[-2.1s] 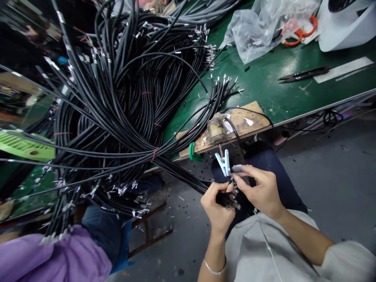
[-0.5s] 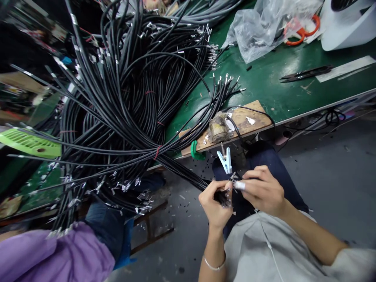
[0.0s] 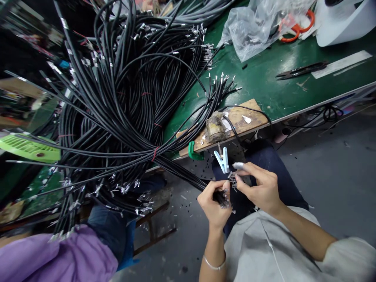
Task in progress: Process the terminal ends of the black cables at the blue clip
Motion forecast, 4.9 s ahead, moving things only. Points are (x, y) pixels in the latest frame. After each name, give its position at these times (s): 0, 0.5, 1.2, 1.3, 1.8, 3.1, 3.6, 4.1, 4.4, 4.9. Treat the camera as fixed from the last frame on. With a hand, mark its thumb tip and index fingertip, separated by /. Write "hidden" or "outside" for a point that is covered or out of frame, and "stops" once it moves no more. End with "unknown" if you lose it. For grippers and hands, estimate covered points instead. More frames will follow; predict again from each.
left hand: (227, 184)/(229, 187) (227, 183)/(228, 186) (229, 194)/(231, 196) (230, 192)/(231, 192) (225, 182)/(221, 184) (231, 186)/(232, 187) (228, 184)/(232, 197) (230, 183)/(233, 186) (234, 183)/(234, 186) (235, 181)/(234, 185)
right hand: (238, 177)/(233, 169) (240, 183)/(233, 175) (236, 187)/(238, 197) (232, 182)/(240, 194) (222, 148)/(216, 162) (235, 176)/(234, 184) (232, 182)/(239, 174) (235, 176)/(235, 174) (236, 174)/(236, 170) (247, 172)/(245, 171)

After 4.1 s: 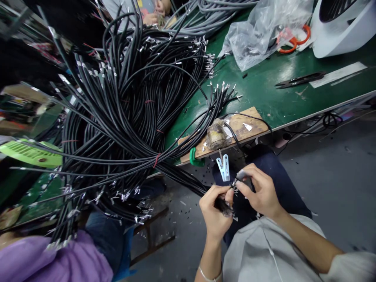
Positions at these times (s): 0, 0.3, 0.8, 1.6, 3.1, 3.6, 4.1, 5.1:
left hand: (231, 191)/(234, 193) (235, 191)/(235, 194) (236, 188)/(235, 192) (232, 190)/(236, 193) (237, 199)/(240, 200) (227, 192)/(230, 193) (230, 191)/(233, 206) (235, 197)/(233, 203)
right hand: (236, 184)/(236, 181) (237, 181)/(237, 178) (248, 180)/(246, 179) (241, 183)/(239, 188) (238, 183)/(234, 180) (236, 191)/(230, 193) (232, 194)/(236, 202) (238, 193)/(237, 190)

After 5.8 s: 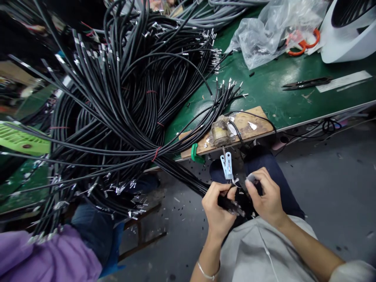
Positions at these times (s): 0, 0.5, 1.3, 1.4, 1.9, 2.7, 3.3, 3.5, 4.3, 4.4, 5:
left hand: (233, 189)/(233, 193) (231, 194)/(235, 199) (237, 196)/(234, 200) (234, 195)/(230, 200) (230, 185)/(228, 189) (224, 195)/(223, 198) (230, 192)/(230, 194) (227, 191)/(229, 196) (229, 193)/(231, 207) (228, 192)/(231, 208) (236, 195)/(235, 197)
right hand: (248, 183)/(247, 186) (245, 178)/(246, 186) (232, 185)/(241, 193) (230, 171)/(237, 181) (228, 151)/(222, 165) (243, 185)/(244, 186) (234, 185)/(234, 196) (233, 184)/(228, 192) (236, 189)/(237, 188) (235, 188)/(237, 189) (238, 186)/(238, 191)

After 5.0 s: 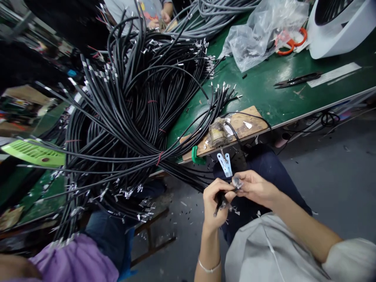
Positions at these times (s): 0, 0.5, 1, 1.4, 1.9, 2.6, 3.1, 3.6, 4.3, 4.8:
left hand: (236, 192)/(235, 194) (229, 190)/(225, 190) (230, 184)/(228, 186) (238, 193)/(241, 190) (233, 189)/(236, 196) (238, 194)/(237, 206) (235, 195)/(238, 198) (232, 192)/(230, 195) (234, 191)/(233, 196) (231, 190)/(236, 196)
right hand: (237, 183)/(238, 188) (219, 156)/(224, 170) (235, 149)/(226, 165) (242, 195)/(238, 194) (239, 181)/(238, 192) (235, 185)/(236, 186) (237, 187)/(238, 190) (225, 154)/(228, 170) (243, 189)/(244, 189) (241, 176)/(239, 177)

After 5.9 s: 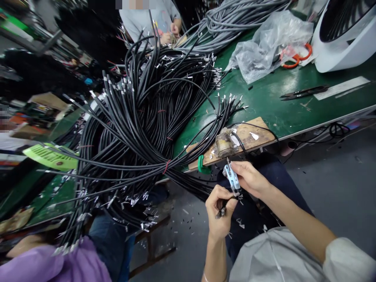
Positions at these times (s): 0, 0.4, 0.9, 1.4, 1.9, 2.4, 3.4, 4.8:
left hand: (236, 199)/(233, 201) (236, 197)/(236, 203) (231, 205)/(230, 204) (233, 204)/(236, 209) (231, 200)/(232, 223) (238, 205)/(239, 213) (237, 195)/(234, 201) (239, 203)/(240, 219)
right hand: (229, 163)/(229, 177) (244, 160)/(235, 174) (249, 191)/(249, 192) (240, 197)/(240, 206) (240, 205)/(237, 200) (239, 198)/(242, 201) (234, 162)/(225, 179) (243, 199)/(241, 201)

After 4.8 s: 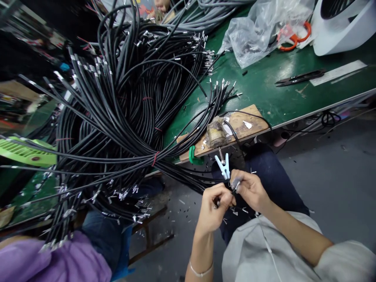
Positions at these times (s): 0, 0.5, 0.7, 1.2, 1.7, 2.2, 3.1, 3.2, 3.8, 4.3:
left hand: (232, 192)/(232, 207) (231, 192)/(231, 196) (228, 193)/(227, 198) (231, 192)/(230, 197) (232, 191)/(233, 196) (229, 191)/(235, 196) (232, 196)/(231, 196) (229, 191)/(228, 192) (228, 190)/(230, 191) (225, 189)/(226, 189)
right hand: (236, 188)/(234, 190) (234, 176)/(240, 180) (238, 165)/(238, 173) (242, 187)/(244, 187) (242, 187)/(242, 187) (241, 172)/(239, 176) (227, 159)/(223, 174) (224, 158)/(217, 173) (244, 157)/(232, 167) (228, 185)/(229, 188)

